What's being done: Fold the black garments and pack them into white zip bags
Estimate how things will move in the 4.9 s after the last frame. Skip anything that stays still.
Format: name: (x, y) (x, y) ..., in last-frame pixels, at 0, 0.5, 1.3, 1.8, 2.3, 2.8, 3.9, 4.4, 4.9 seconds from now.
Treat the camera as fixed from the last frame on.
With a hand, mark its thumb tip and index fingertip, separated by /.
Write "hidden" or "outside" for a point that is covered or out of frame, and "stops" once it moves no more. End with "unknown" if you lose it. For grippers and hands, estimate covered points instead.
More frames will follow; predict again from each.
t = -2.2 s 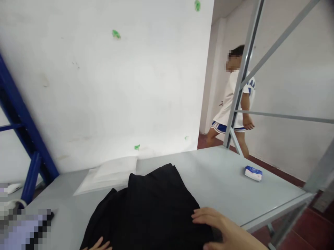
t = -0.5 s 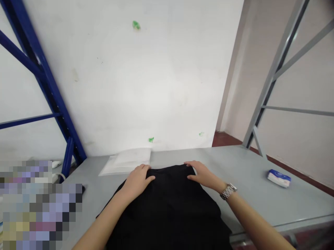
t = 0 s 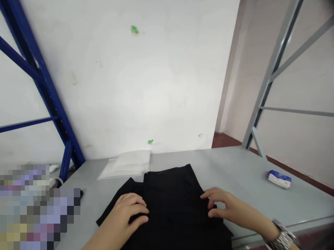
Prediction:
black garment: (170, 205) (160, 202) (150, 209) (149, 208) (155, 221) (159, 216) (150, 210) (164, 214) (182, 210)
left hand: (145, 210)/(148, 210) (119, 213)/(110, 215) (121, 206)/(119, 197) (113, 203)/(129, 194) (136, 219)/(146, 207) (145, 215)/(151, 207) (127, 217)/(127, 202) (150, 246)/(147, 212) (143, 169)/(142, 167)
right hand: (205, 204)/(211, 207) (197, 207)/(197, 192) (182, 189)/(182, 191) (188, 195)/(189, 197) (179, 204)/(179, 208) (179, 199)/(183, 200) (162, 203)/(157, 197) (156, 243)/(164, 186) (181, 209)/(181, 194)

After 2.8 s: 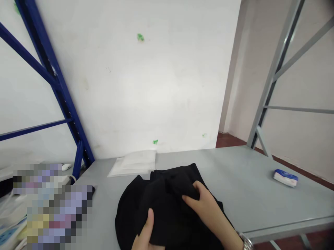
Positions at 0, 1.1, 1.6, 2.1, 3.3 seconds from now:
black garment: (167, 208) (159, 202) (173, 204) (188, 204) (206, 205)
white zip bag: (137, 160) (137, 160) (137, 160) (137, 161) (155, 181)
left hand: (154, 207)/(159, 200) (138, 208)/(137, 195) (162, 229)/(158, 201) (150, 166)/(149, 164) (159, 191)/(162, 196)
right hand: (185, 194)/(189, 194) (170, 196)/(165, 191) (166, 228)/(172, 180) (187, 202)/(186, 189) (207, 187)/(201, 180)

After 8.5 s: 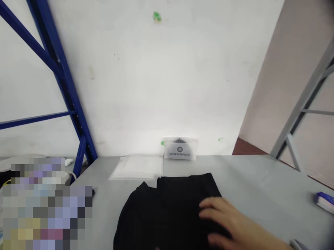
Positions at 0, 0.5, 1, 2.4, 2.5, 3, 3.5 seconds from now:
black garment: (180, 219) (189, 237) (184, 203) (177, 218) (178, 217) (170, 215) (169, 216)
right hand: (209, 226)/(198, 211) outside (211, 182)/(209, 172) (227, 217)/(231, 217) (226, 215)/(232, 218) (215, 207)/(206, 199) (204, 211)/(211, 221)

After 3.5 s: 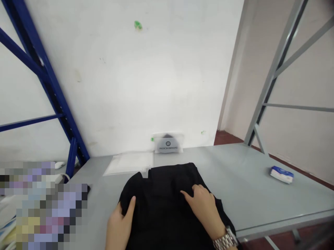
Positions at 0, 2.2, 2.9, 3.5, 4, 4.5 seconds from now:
black garment: (159, 198) (149, 212) (162, 198) (182, 207) (184, 204) (179, 217)
white zip bag: (130, 163) (130, 163) (130, 163) (133, 164) (137, 162) (137, 184)
left hand: (133, 197)/(132, 198) (126, 222)/(127, 200) (178, 235)/(167, 200) (147, 170)/(146, 164) (134, 165)/(135, 166) (139, 185)/(135, 186)
right hand: (186, 190)/(192, 197) (158, 210)/(156, 197) (162, 208)/(157, 198) (187, 192)/(180, 190) (193, 187)/(177, 188) (187, 194)/(181, 188)

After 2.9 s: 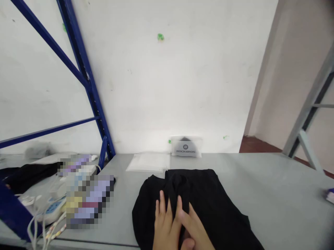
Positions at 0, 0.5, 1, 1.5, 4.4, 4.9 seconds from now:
black garment: (178, 198) (198, 212) (200, 210) (194, 221) (185, 153) (185, 155)
white zip bag: (150, 162) (151, 162) (155, 160) (155, 181) (185, 152) (186, 154)
left hand: (195, 237)/(184, 200) (164, 169)/(163, 163) (153, 163)/(153, 164) (157, 182)/(153, 182) unknown
right hand: (179, 207)/(174, 197) (205, 197)/(197, 194) (212, 193)/(194, 192) (205, 199)/(199, 192) (185, 139)/(186, 136) (190, 176)/(186, 172)

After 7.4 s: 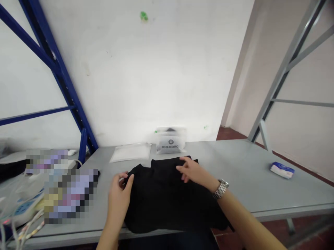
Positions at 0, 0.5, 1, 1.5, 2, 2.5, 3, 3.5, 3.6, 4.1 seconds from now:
black garment: (162, 184) (158, 185) (156, 192) (158, 186) (154, 186) (163, 186) (177, 198) (184, 196) (184, 195) (183, 198)
white zip bag: (131, 152) (131, 152) (131, 152) (131, 152) (131, 152) (131, 152) (131, 152) (131, 153) (131, 152) (151, 179)
left hand: (132, 176)/(127, 177) (137, 182)/(129, 184) (146, 187)/(146, 182) (146, 182)/(148, 176) (139, 187)/(143, 179) (156, 192)/(152, 179) (173, 200)/(171, 187) (144, 151)/(144, 149) (143, 152)/(143, 150) (141, 181)/(143, 179)
right hand: (181, 168)/(180, 161) (180, 179)/(186, 183) (169, 181)/(168, 184) (173, 179)/(175, 178) (162, 182)/(163, 173) (163, 183)/(168, 173) (175, 188)/(173, 182) (182, 186)/(179, 185) stops

